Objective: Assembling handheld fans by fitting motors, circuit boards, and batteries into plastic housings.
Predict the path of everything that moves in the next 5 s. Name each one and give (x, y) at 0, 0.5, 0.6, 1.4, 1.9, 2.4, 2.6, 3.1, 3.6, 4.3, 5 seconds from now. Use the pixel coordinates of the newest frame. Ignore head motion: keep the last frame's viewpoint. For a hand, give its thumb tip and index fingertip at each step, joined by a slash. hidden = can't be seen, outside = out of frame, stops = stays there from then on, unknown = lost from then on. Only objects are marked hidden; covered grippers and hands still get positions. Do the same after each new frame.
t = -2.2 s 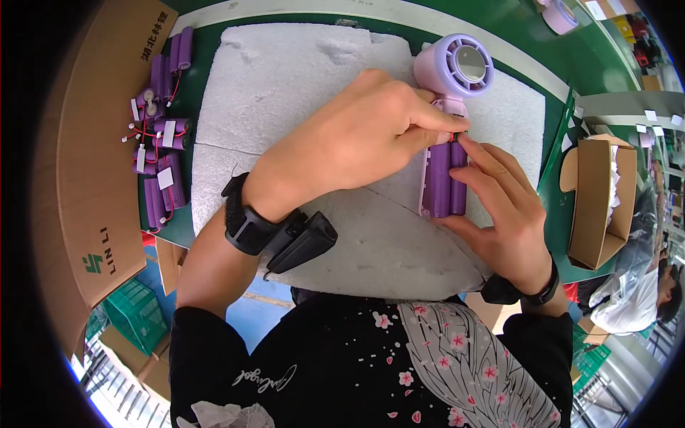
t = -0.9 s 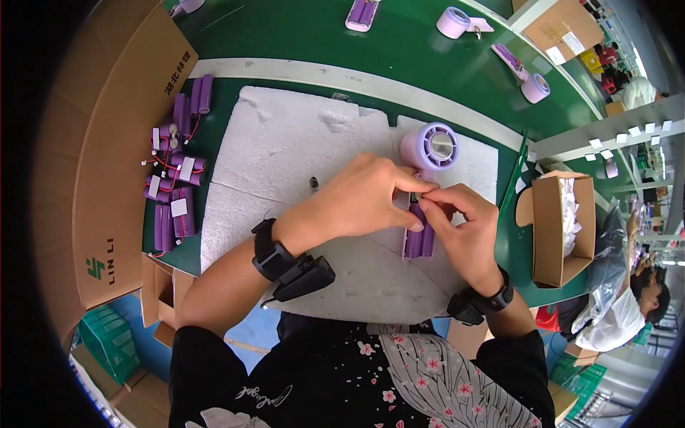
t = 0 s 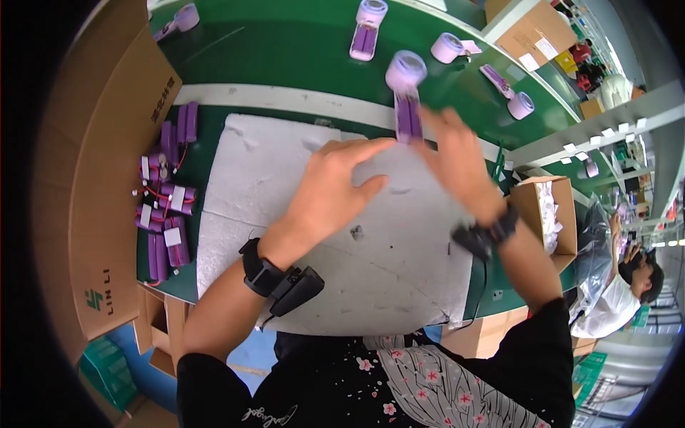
lilac handheld fan with battery fitted: (407, 96) (359, 37) stops
lilac handheld fan with open handle and circuit board: (455, 47) (466, 62) (480, 63) (411, 218) (416, 224) (412, 238) (414, 240) (420, 228) (418, 235) stops
purple battery pack with red wire: (153, 167) (153, 167) (153, 167) (153, 167) (160, 175) (454, 240) (457, 246) (450, 241) (438, 213) (439, 207) (476, 226)
left hand: (384, 187)/(397, 150) (397, 175)/(405, 159) (406, 176)/(412, 160) (428, 214)/(426, 200) (427, 212)/(428, 201) (413, 239)/(407, 224) (406, 248)/(398, 233) (405, 267)/(413, 240) (410, 241)/(422, 207) (406, 220)/(430, 191) (410, 230)/(426, 205)
right hand: (419, 150)/(423, 113) (475, 69)/(459, 49) (483, 69)/(470, 53) (334, 146)/(337, 129) (183, 127)/(189, 130) (481, 162)/(455, 173) (487, 192)/(460, 207) (502, 220)/(472, 218) (507, 214)/(479, 207) (479, 214)/(472, 212) (518, 190)/(494, 187)

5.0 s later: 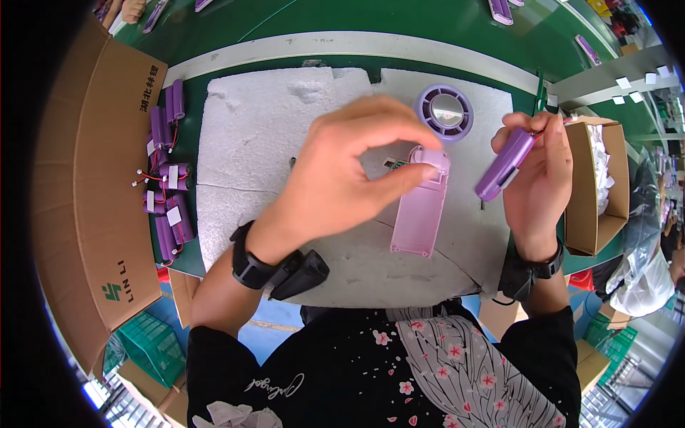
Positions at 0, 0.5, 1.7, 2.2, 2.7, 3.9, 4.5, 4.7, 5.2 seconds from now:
lilac handheld fan with open handle and circuit board: (430, 171) (432, 168) (434, 167) (435, 168) (438, 169) (441, 170) (441, 169) stops
purple battery pack with red wire: (505, 165) (464, 194) (465, 192) (471, 191) (479, 190) (477, 206) (475, 202) (475, 203) hidden
left hand: (421, 170)/(437, 137) (401, 191)/(408, 171) (405, 187)/(416, 170) (425, 193)/(426, 180) (422, 189)/(424, 177) (414, 189)/(427, 167) (417, 197)/(426, 167) (418, 200)/(428, 171) (414, 178)/(431, 155)
right hand: (560, 120)/(529, 113) (434, 191)/(432, 173) (436, 184)/(438, 171) (439, 188)/(440, 175) (442, 186)/(443, 177) (451, 198)/(444, 190) (450, 196)/(447, 188) stops

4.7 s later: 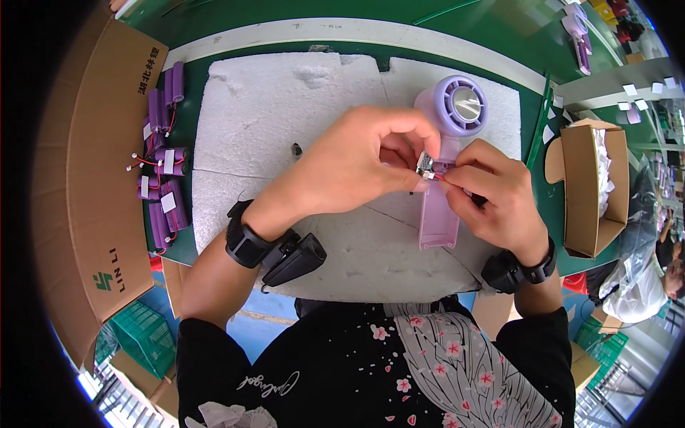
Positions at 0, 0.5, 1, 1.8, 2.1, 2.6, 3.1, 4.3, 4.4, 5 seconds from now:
lilac handheld fan with open handle and circuit board: (446, 160) (446, 158) (443, 156) (444, 147) (441, 144) (439, 143) (444, 146) (447, 158) (446, 158) (453, 162)
purple battery pack with red wire: (477, 198) hidden hidden (464, 189) (460, 183) (458, 180) (460, 183) (477, 194) (475, 193) (496, 189)
left hand: (421, 192)/(432, 164) (417, 171)/(435, 148) (422, 167)/(447, 140) (416, 156)/(433, 128) (410, 153)/(435, 129) (405, 150)/(425, 128) (409, 153)/(424, 133) (429, 178)/(465, 134) (430, 180)/(465, 134) (437, 188)/(465, 146)
right hand: (452, 190)/(450, 181) (454, 186)/(452, 179) (442, 178)/(444, 168) (446, 158)/(458, 122) (440, 156)/(449, 124) (436, 151)/(442, 121) (439, 155)/(443, 123) (461, 173)/(450, 156) (464, 174)/(452, 158) (470, 181)/(462, 165)

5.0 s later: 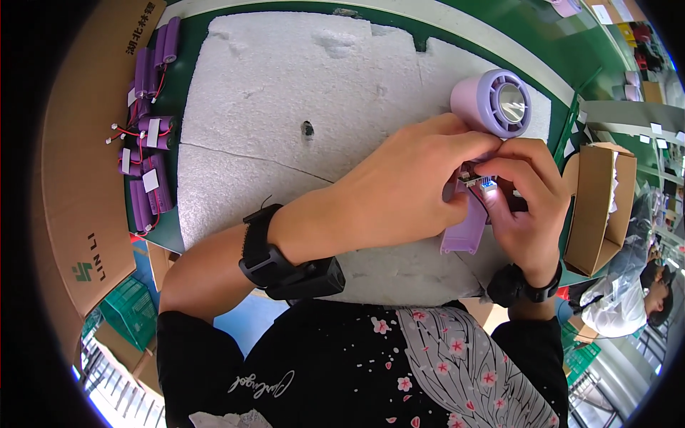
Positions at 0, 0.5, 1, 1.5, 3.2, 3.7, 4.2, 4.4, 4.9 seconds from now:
lilac handheld fan with open handle and circuit board: (476, 164) (473, 166) (472, 165) (470, 166) (467, 166) (475, 163) (499, 159) (501, 163) (493, 159)
left hand: (456, 189)/(492, 149) (465, 190)/(499, 144) (455, 186)/(502, 146) (453, 184)/(500, 142) (447, 185)/(496, 149) (466, 208)/(505, 148) (475, 222)/(519, 166) (474, 223)/(519, 170) (458, 213)/(509, 164)
right hand: (488, 185)/(487, 169) (476, 185)/(480, 165) (473, 182)/(479, 164) unknown

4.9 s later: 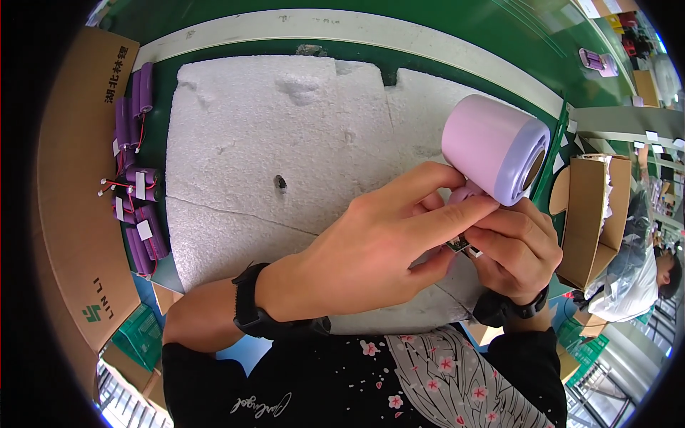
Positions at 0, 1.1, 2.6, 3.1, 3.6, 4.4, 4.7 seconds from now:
lilac handheld fan with open handle and circuit board: (472, 193) (487, 195) (438, 187) (441, 187) (446, 188) (447, 188) (443, 184)
left hand: (439, 248)/(487, 200) (451, 256)/(496, 211) (408, 225)/(438, 170) (424, 233)/(453, 172) (428, 230)/(460, 173) (425, 223)/(460, 173) (417, 210)/(455, 170)
right hand: (468, 235)/(472, 229) (476, 238)/(478, 217) (435, 224)/(436, 212) (451, 212)/(459, 195) (453, 208)/(462, 192) (461, 202)/(465, 190) (449, 207)/(457, 191)

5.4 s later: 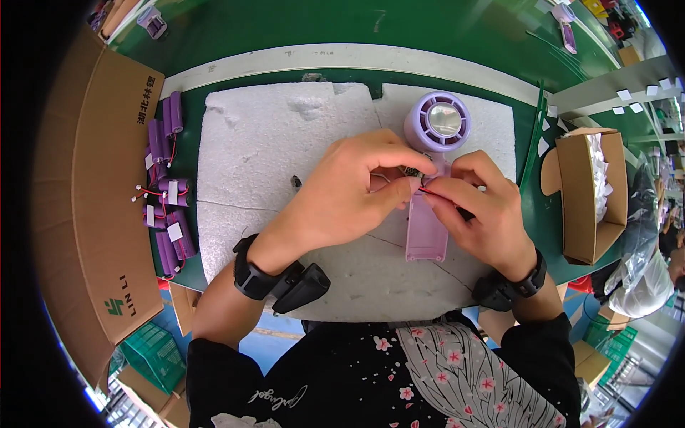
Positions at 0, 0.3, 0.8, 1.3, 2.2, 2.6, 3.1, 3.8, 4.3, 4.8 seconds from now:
lilac handheld fan with open handle and circuit board: (431, 175) (433, 175) (418, 173) (387, 165) (369, 161) (384, 165) (404, 172) (456, 176) (460, 172) (500, 115)
purple battery pack with red wire: hidden hidden hidden hidden hidden hidden hidden (480, 199) (462, 208) (510, 151)
left hand: (408, 186)/(431, 166) (414, 196)/(423, 178) (393, 199)/(398, 181) (358, 196)/(367, 171) (338, 184)/(349, 163) (354, 186)/(363, 169) (376, 196)/(389, 174) (441, 183)/(456, 152) (454, 192)/(468, 170) (470, 191)/(489, 149)
right hand: (433, 203)/(436, 190) (431, 200)/(432, 189) (412, 205)/(414, 195) (387, 195)/(395, 194) (370, 193)/(377, 186) (379, 201)/(386, 188) (393, 203)/(402, 191) (483, 242)/(474, 184) (456, 207)/(483, 159) (481, 180)/(527, 100)

